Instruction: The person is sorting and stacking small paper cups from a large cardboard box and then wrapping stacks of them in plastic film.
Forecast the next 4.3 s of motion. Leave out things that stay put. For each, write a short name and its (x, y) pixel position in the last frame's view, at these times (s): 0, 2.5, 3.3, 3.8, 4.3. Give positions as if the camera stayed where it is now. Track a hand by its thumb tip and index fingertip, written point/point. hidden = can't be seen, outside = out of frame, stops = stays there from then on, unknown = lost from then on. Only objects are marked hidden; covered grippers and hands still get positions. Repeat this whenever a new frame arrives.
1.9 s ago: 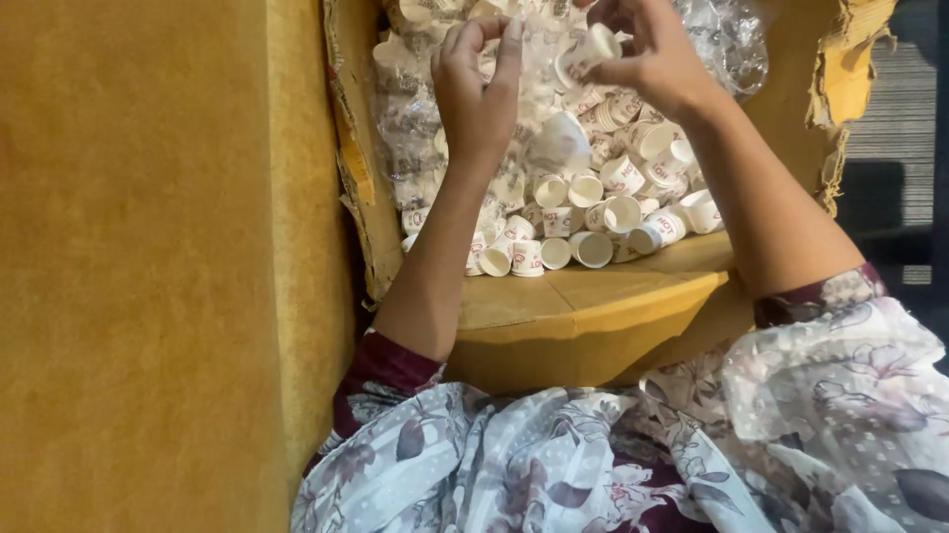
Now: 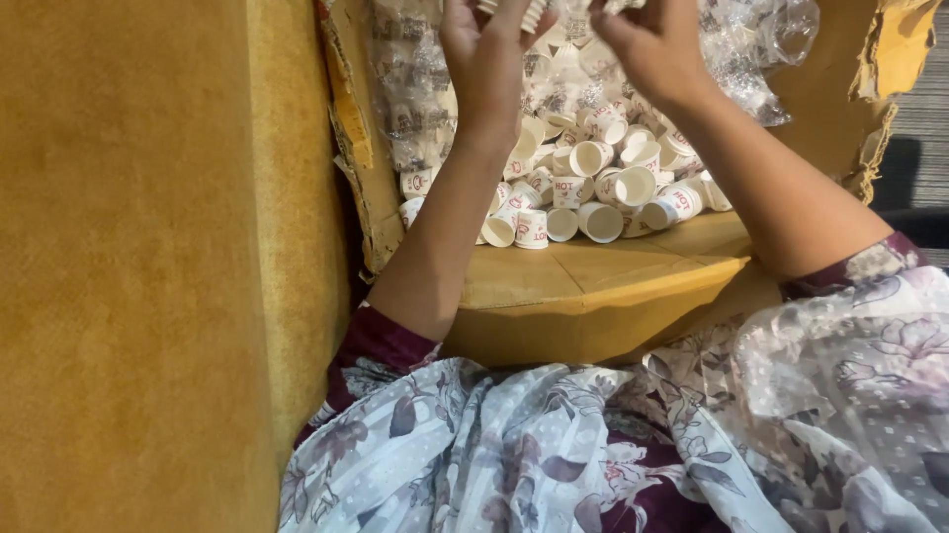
large cardboard box: (608, 148) (608, 148) (608, 148) (594, 181) (549, 164)
stack of paper cups: (516, 10) (528, 19) (511, 19) (479, 40) hidden
left hand: outside (554, 8)/outside (549, 2)/outside (513, 11)/(498, 10) (501, 13)/(497, 20)
right hand: (583, 47)/(570, 23) outside/(642, 8) (550, 142)/(553, 120) (602, 336)/(584, 287) (563, 300)/(568, 293)

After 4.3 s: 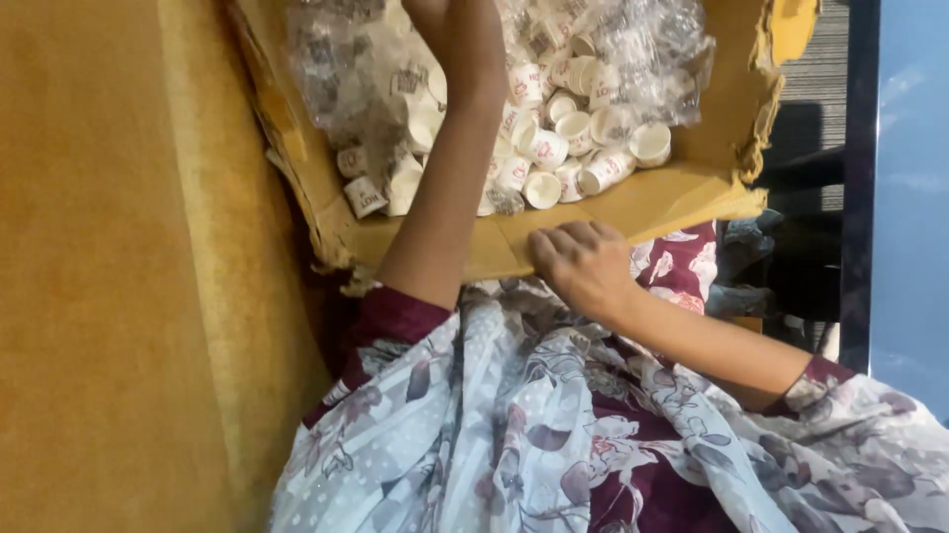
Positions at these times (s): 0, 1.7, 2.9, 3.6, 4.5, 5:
large cardboard box: (522, 111) (556, 95) stops
right hand: (540, 250)/(545, 242) outside unknown

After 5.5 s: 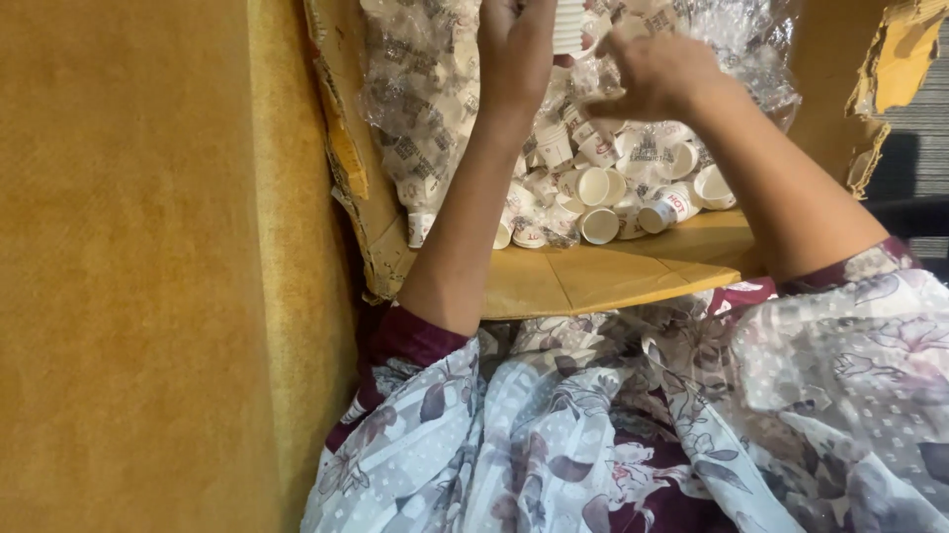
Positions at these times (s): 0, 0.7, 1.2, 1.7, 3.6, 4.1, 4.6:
stack of paper cups: (568, 25) (578, 34) (570, 53) (559, 42) (598, 63) (622, 67) (626, 65)
left hand: outside/(568, 2) outside/(582, 13) (603, 28)/outside outside/(568, 9) (608, 11)/(623, 20) (633, 55)/outside (633, 55)/outside
right hand: (578, 98)/(596, 53) (614, 50)/(626, 31) unknown

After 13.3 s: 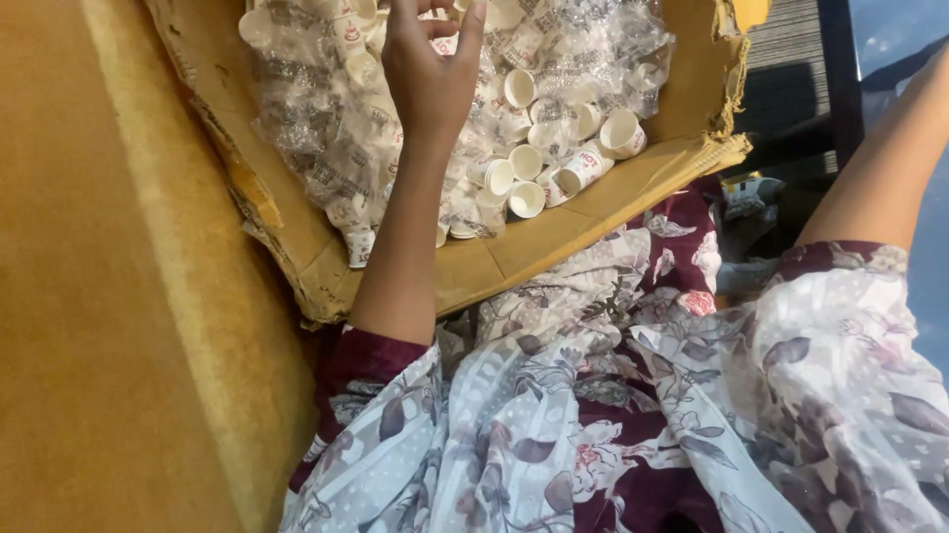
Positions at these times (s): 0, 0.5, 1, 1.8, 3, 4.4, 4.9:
stack of paper cups: hidden hidden hidden (401, 23) (409, 25) (425, 41) (428, 49)
left hand: (480, 4)/outside outside (404, 39)/(393, 29) (412, 25)/(402, 23) (414, 18)/outside (417, 20)/(425, 17) (423, 21)/(425, 7)

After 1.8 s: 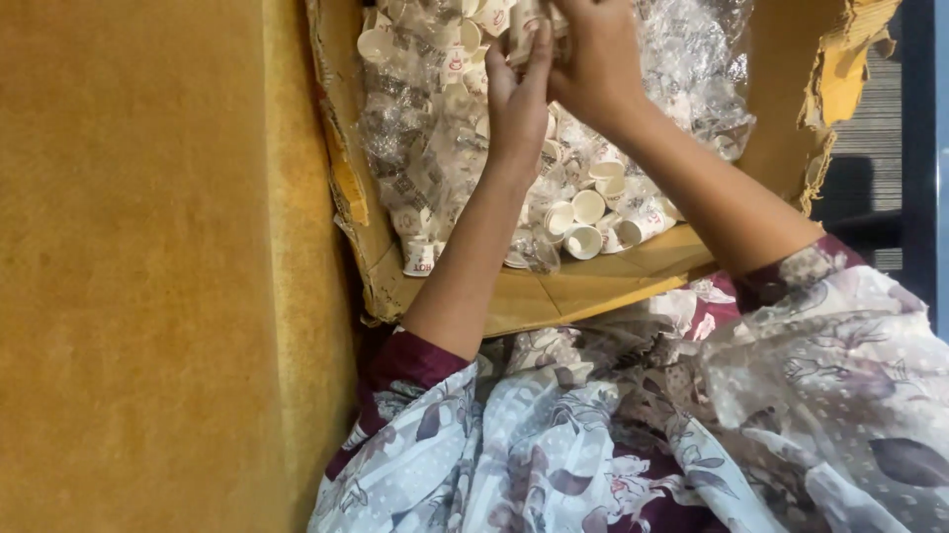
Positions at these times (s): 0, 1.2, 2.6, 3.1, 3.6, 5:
stack of paper cups: (529, 33) (541, 37) (551, 55) (551, 62) (519, 59) (558, 64)
left hand: (543, 37)/(525, 32) (552, 31)/(542, 2) (552, 33)/(556, 32) (558, 36)/(556, 23) (512, 27)/(521, 29) (566, 38)/(568, 34)
right hand: (545, 50)/outside (612, 4)/(589, 9) (571, 142)/(567, 131) unknown

